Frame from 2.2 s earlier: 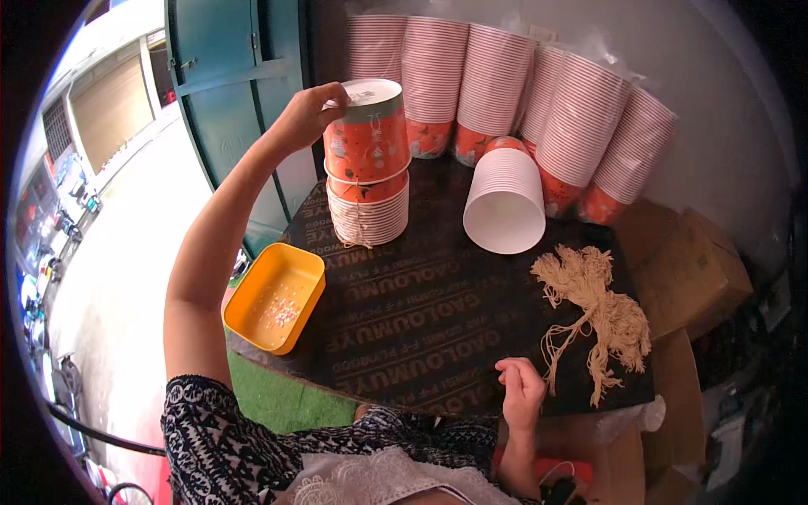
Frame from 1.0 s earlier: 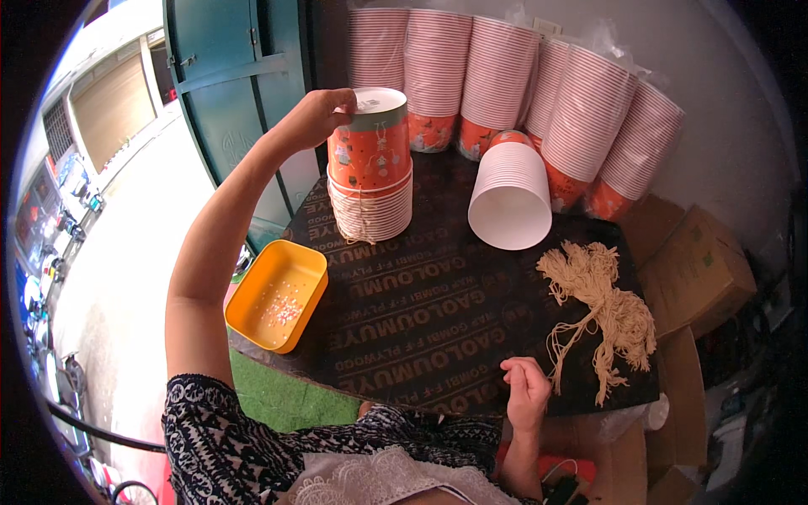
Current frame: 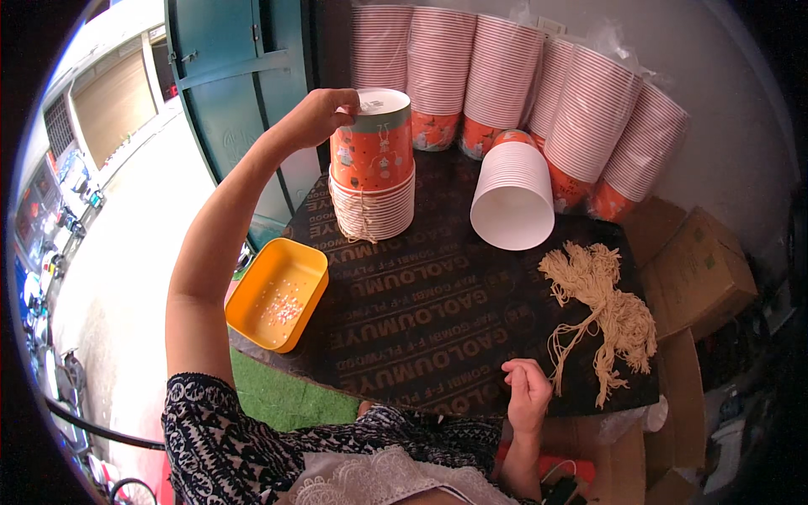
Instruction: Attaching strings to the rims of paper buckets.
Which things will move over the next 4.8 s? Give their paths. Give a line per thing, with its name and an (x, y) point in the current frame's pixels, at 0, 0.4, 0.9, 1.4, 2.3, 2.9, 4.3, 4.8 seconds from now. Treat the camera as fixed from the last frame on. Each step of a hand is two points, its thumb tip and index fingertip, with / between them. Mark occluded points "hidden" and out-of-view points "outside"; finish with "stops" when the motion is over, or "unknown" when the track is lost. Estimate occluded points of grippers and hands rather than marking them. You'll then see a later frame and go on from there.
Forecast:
orange paper bucket: (511, 213) (511, 213) (511, 213) (511, 213) (507, 222) (509, 272) (461, 305) (452, 298)
left hand: (352, 119)/(357, 113) (351, 120)/(354, 115) (357, 116)/(361, 106) (476, 209)/(462, 197) (464, 211)/(465, 200) (437, 317)/(459, 241) (453, 300)/(450, 277) (444, 347)/(445, 343)

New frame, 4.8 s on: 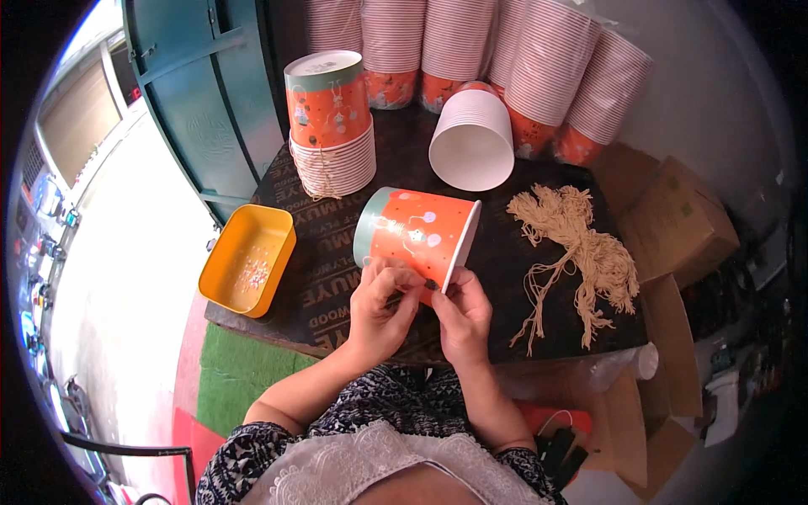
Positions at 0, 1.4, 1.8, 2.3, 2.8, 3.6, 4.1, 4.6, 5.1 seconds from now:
orange paper bucket: (417, 240) (452, 240) (442, 234) stops
beige string: hidden hidden hidden hidden hidden (551, 285) (546, 296) (539, 301) (518, 310)
left hand: (414, 291)/(413, 284) (243, 239)/(245, 241) (228, 248)/(231, 244) (375, 324)/(393, 314) (501, 344)/(501, 339) (530, 306)/(527, 297) (525, 324)/(526, 327) (472, 365)/(471, 361) (422, 316)/(423, 322)
right hand: (435, 292)/(437, 273) (458, 282)/(459, 273) (502, 293)/(508, 276) (535, 297)/(535, 293) (570, 314)/(571, 314) (559, 332)/(551, 315) (557, 331)/(550, 315) (492, 343)/(493, 327) (451, 333)/(458, 335)

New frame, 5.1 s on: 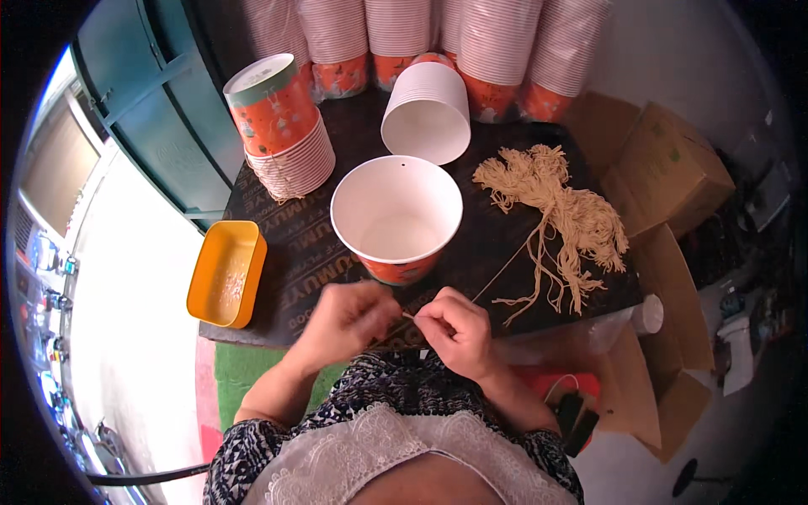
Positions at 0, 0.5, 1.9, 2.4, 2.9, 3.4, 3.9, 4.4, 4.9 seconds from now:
orange paper bucket: (396, 221) (398, 226) (397, 239) (377, 230) (341, 231) (337, 228) (353, 225) stops
beige string: (486, 287) (488, 284) (494, 280) (487, 276) (466, 259) (482, 249) (496, 239) (486, 248) (483, 250)
left hand: (386, 305)/(389, 310) (366, 271)/(366, 263) (407, 279)/(430, 258) (408, 260)/(401, 260) (382, 239)/(379, 239) (393, 241)/(394, 242) (399, 244)/(396, 239) stops
right hand: (420, 318)/(426, 320) (430, 303)/(437, 312) (437, 290)/(448, 297) (421, 264)/(426, 266) (406, 257)/(402, 259) (423, 251)/(418, 240) (429, 240)/(417, 240) (410, 242)/(412, 227) (411, 250)/(419, 245)

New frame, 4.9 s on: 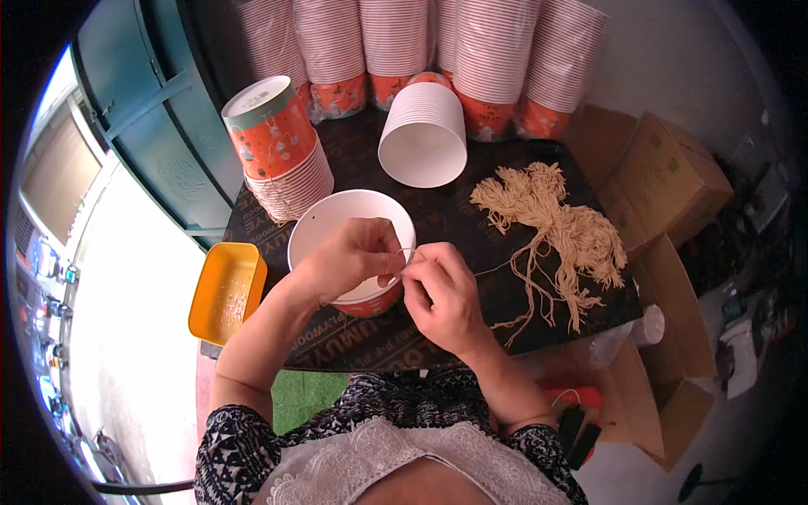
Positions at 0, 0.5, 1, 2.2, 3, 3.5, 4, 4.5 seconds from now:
orange paper bucket: (355, 252) (355, 252) (355, 252) (365, 249) (348, 256) (349, 257) (377, 257) (366, 257)
beige string: (480, 274) (481, 271) (481, 268) (418, 276) (399, 284) (398, 284) (441, 316) (433, 320)
left hand: (400, 267)/(397, 265) (401, 267)/(398, 259) (399, 272)/(391, 261) (385, 275)/(380, 269) (372, 293)/(370, 287) (375, 291)/(371, 287) (354, 277)/(356, 266) (333, 258)/(338, 258)
right hand: (410, 275)/(417, 271) (415, 264)/(413, 255) (416, 266)/(410, 251) (417, 278)/(420, 274) (395, 279)/(395, 277) (398, 285)/(394, 276) (510, 329)/(523, 321) (597, 439)/(606, 436)

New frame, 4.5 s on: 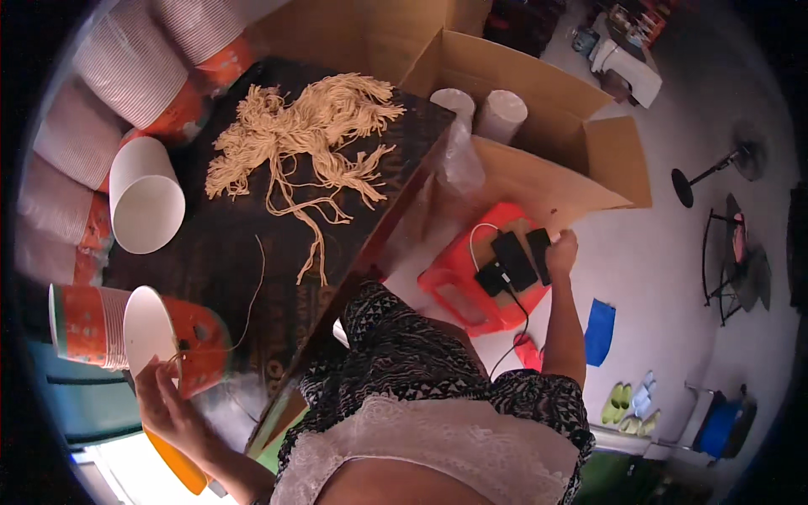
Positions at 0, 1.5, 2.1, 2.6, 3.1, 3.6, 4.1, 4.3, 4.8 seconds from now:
orange paper bucket: (174, 342) (168, 350) (170, 350) (170, 345) (171, 347) (167, 358) (165, 365) (167, 360) (161, 358)
left hand: (154, 374)/(160, 367) (148, 373)/(152, 370) (146, 374)/(151, 374) (146, 376)/(149, 369) (147, 389)/(149, 380) (146, 399)/(152, 397) (144, 405)/(148, 398) (151, 403)/(154, 397) (166, 396)/(165, 391)
right hand: (552, 239)/(558, 228) (530, 265)/(554, 236) (529, 267)/(555, 237) (553, 253)/(572, 243) (573, 215)/(569, 215) (359, 269)/(353, 257) (286, 503)/outside outside outside

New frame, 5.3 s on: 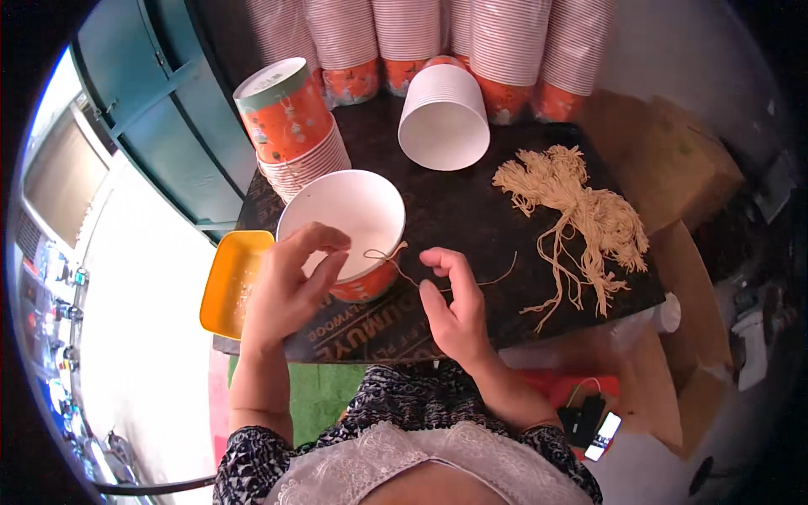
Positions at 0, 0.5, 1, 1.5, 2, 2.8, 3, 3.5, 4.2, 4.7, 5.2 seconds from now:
orange paper bucket: (346, 235) (342, 233) (340, 235) (342, 233) (349, 232) (352, 230) (352, 230) (356, 227) (393, 301) (331, 246) (340, 231)
beige string: (427, 288) (395, 256) (390, 254) (383, 254) (384, 252) (407, 271) (407, 277) (415, 269) (442, 254) (416, 236) (417, 234)
left hand: (340, 256)/(341, 245) (364, 259)/(364, 254) (371, 266)/(365, 262) (366, 261)/(367, 254) (364, 255)/(363, 246) (365, 259)/(366, 258) (361, 257)/(360, 259) (360, 253)/(361, 254) (320, 328)/(331, 327) (361, 282)/(363, 269) (435, 324)/(425, 308)
right hand: (424, 284)/(428, 258) (393, 260)/(396, 253) (389, 255)/(392, 248) (385, 257)/(384, 250) (387, 257)/(380, 263) (415, 278)/(417, 265) (419, 286)/(421, 278) (424, 277)/(426, 266) (441, 247)/(443, 258) (492, 248)/(473, 255) (486, 244)/(478, 251)

